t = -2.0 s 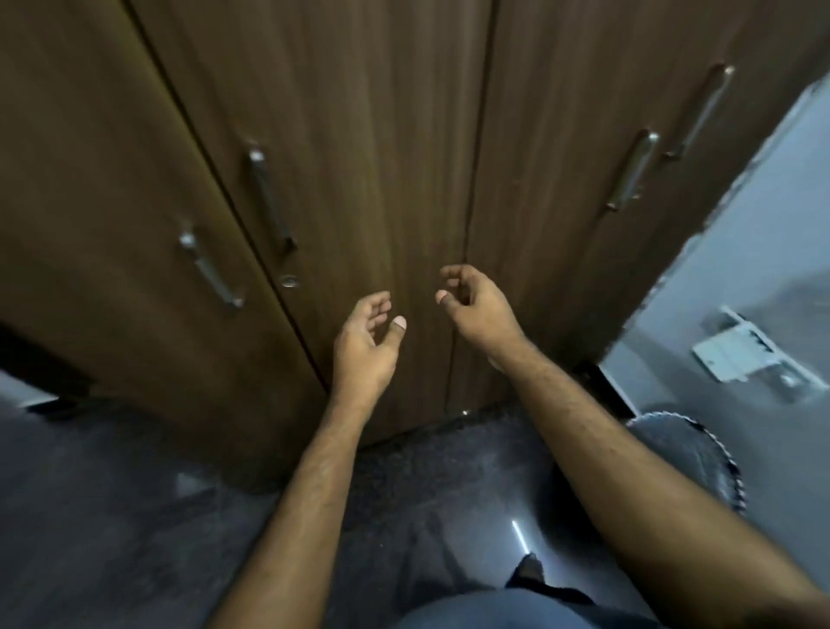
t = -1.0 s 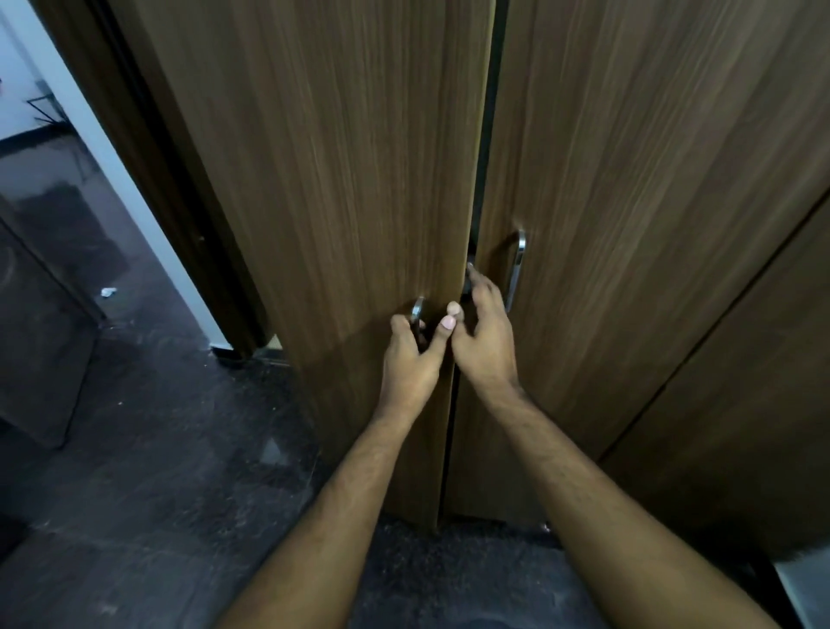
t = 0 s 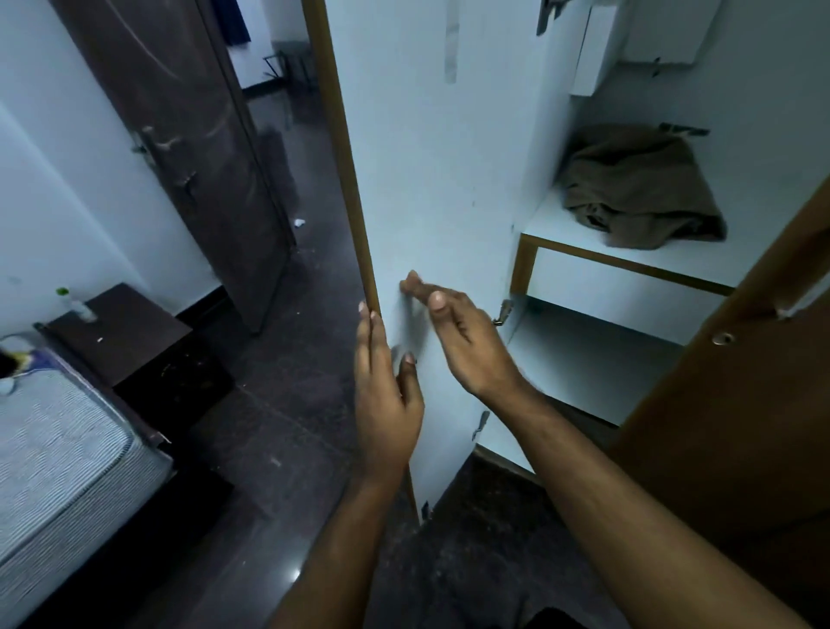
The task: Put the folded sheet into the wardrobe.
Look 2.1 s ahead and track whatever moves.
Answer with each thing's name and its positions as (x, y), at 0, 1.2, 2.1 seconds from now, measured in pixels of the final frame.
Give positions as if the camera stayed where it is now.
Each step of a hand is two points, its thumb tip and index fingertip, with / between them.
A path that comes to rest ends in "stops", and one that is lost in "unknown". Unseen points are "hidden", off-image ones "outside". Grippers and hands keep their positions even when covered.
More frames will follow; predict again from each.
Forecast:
wooden wardrobe door: (434, 220) (474, 136) (474, 136)
beige bed sheet: (638, 185) (657, 175) (653, 173)
left hand: (406, 352)/(372, 313) (595, 214)/(587, 194) (579, 204)/(580, 211)
right hand: (431, 295)/(408, 277) (597, 218)/(600, 194) (606, 224)/(600, 217)

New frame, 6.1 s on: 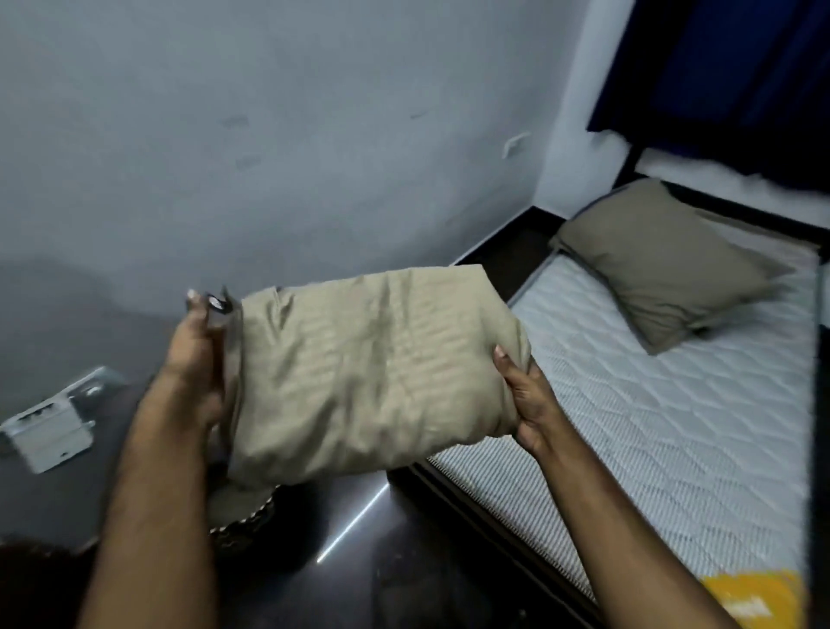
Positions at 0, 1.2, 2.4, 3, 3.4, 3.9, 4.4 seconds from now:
beige bed sheet: (373, 370) (560, 421) stops
left hand: (209, 293)/(273, 317) (639, 352)/(622, 336) unknown
right hand: (489, 348)/(488, 334) (731, 397)/(738, 392) unknown

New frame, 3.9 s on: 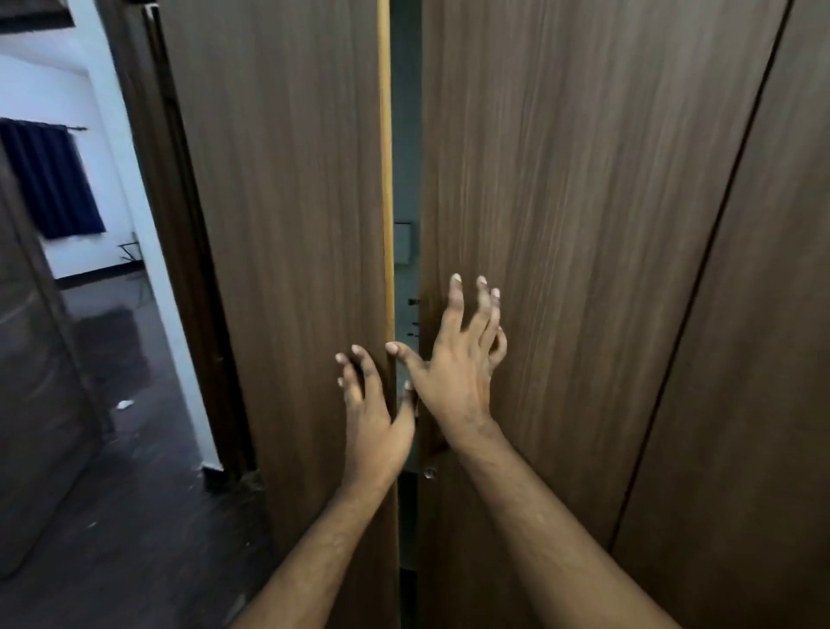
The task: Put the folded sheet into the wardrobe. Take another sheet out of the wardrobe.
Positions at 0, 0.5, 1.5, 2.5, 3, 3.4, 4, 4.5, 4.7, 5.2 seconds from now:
wooden wardrobe door: (301, 298) (321, 292) (300, 379) hidden hidden hidden hidden hidden hidden hidden
left hand: (409, 385)/(356, 344) (453, 360)/(392, 324) (85, 536)/(72, 517) unknown
right hand: (393, 338)/(461, 279) (422, 326)/(469, 268) (119, 487)/(141, 427) unknown

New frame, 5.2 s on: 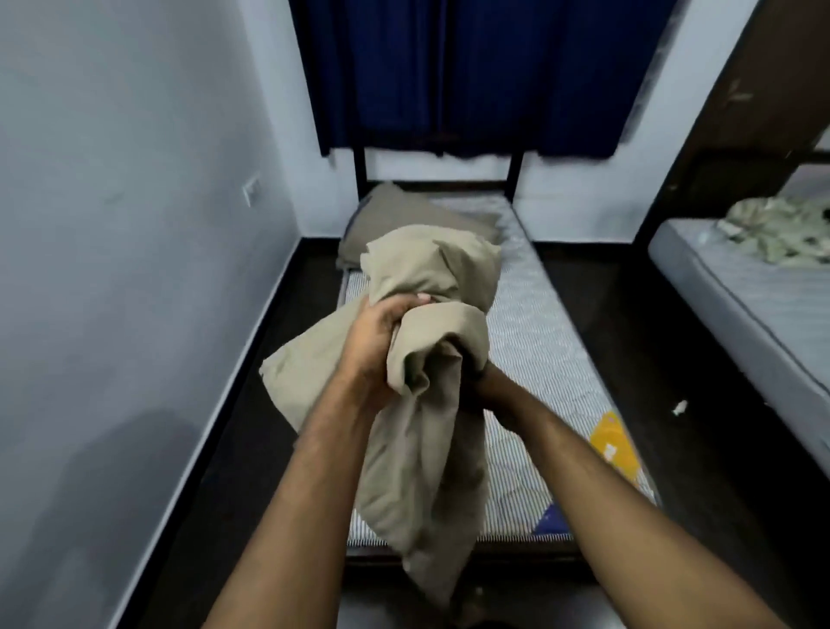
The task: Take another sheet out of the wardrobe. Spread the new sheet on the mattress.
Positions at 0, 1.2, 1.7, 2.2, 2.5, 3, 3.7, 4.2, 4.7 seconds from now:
beige bed sheet: (415, 383) (577, 260) (495, 352) (612, 320) (569, 355) (590, 332) (579, 301) (564, 298) (576, 320)
left hand: (430, 306)/(434, 304) (605, 209)/(550, 106) (546, 217)/(575, 168) (506, 219)/(508, 256) (560, 228)/(590, 234) (641, 219)/(656, 217) (632, 192)/(543, 189) (522, 190)/(502, 167) (585, 190)/(585, 167)
right hand: (446, 385)/(452, 354) (629, 132)/(627, 59) (525, 317)/(519, 315) (628, 194)/(638, 188) (610, 380)/(553, 353) (613, 249)/(590, 244) (604, 265)/(587, 222) (619, 233)/(646, 194) (600, 240)/(676, 133)

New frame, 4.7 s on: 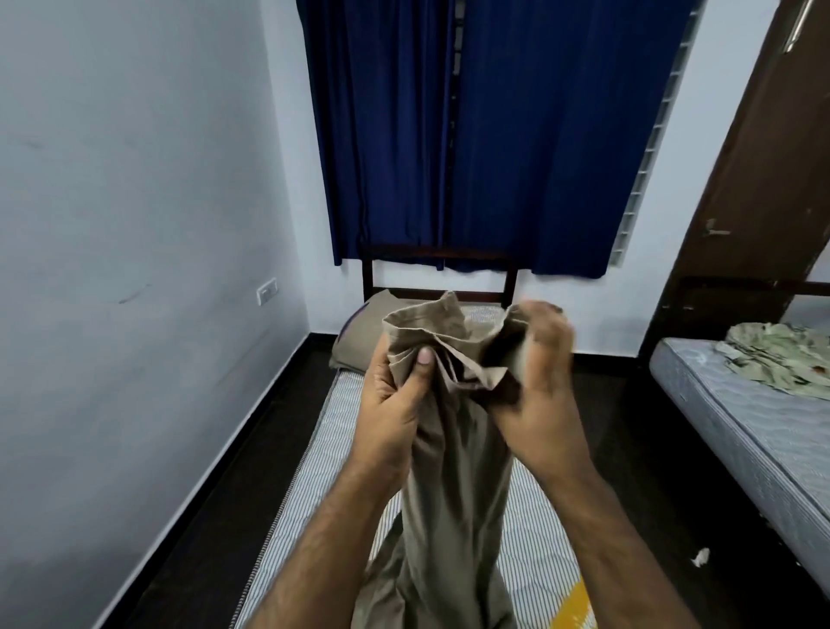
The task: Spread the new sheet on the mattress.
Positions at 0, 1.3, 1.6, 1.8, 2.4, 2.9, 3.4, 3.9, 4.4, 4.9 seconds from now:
beige bed sheet: (451, 467) (461, 525) (480, 516) (471, 527) (444, 562) (463, 552) (446, 564) (427, 542) (415, 539) (405, 597)
left hand: (434, 346)/(435, 326) (460, 399)/(488, 401) (441, 392)/(445, 397) (407, 386)/(396, 392) (475, 426)/(437, 371) (454, 398)/(454, 394) (469, 350)/(476, 365) (436, 347)/(423, 351) (383, 328)/(393, 324) (468, 458)/(468, 417)
right hand: (473, 387)/(518, 301) (503, 342)/(494, 350) unknown

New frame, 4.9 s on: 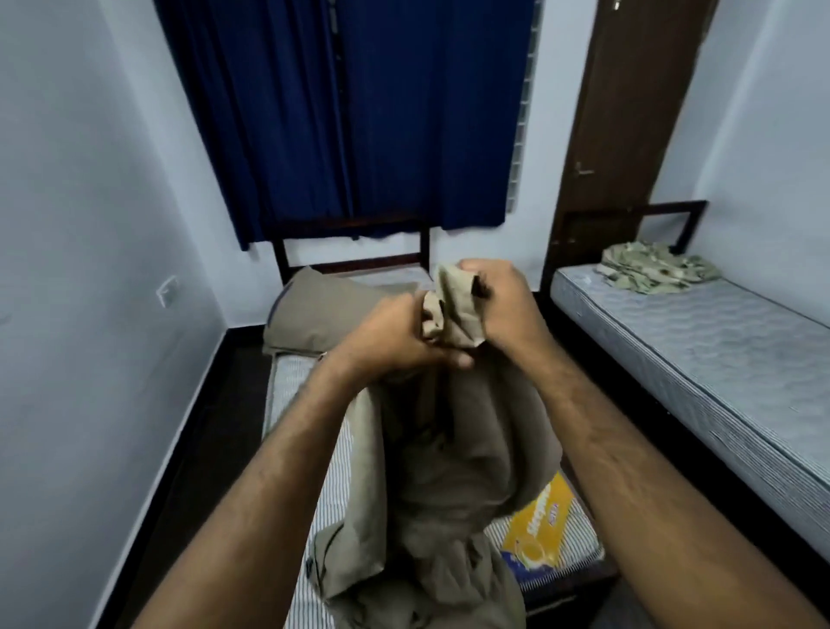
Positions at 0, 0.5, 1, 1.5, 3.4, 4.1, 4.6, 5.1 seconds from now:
beige bed sheet: (434, 467) (494, 433) (565, 417) (548, 343) (452, 254) (434, 219) (421, 223) (393, 224)
left hand: (458, 353)/(450, 324) (483, 249)/(481, 266) (506, 283)/(502, 282) (471, 247)/(455, 236) (396, 208)/(379, 200) (377, 174)/(364, 179) (366, 195)/(352, 200) (347, 196)/(327, 191)
right hand: (447, 289)/(459, 303) (558, 331)/(547, 333) (604, 374)/(633, 361) (609, 246)/(573, 267) (460, 199)/(454, 206) (436, 183)/(430, 192) (428, 192)/(427, 201) (388, 196)/(389, 201)

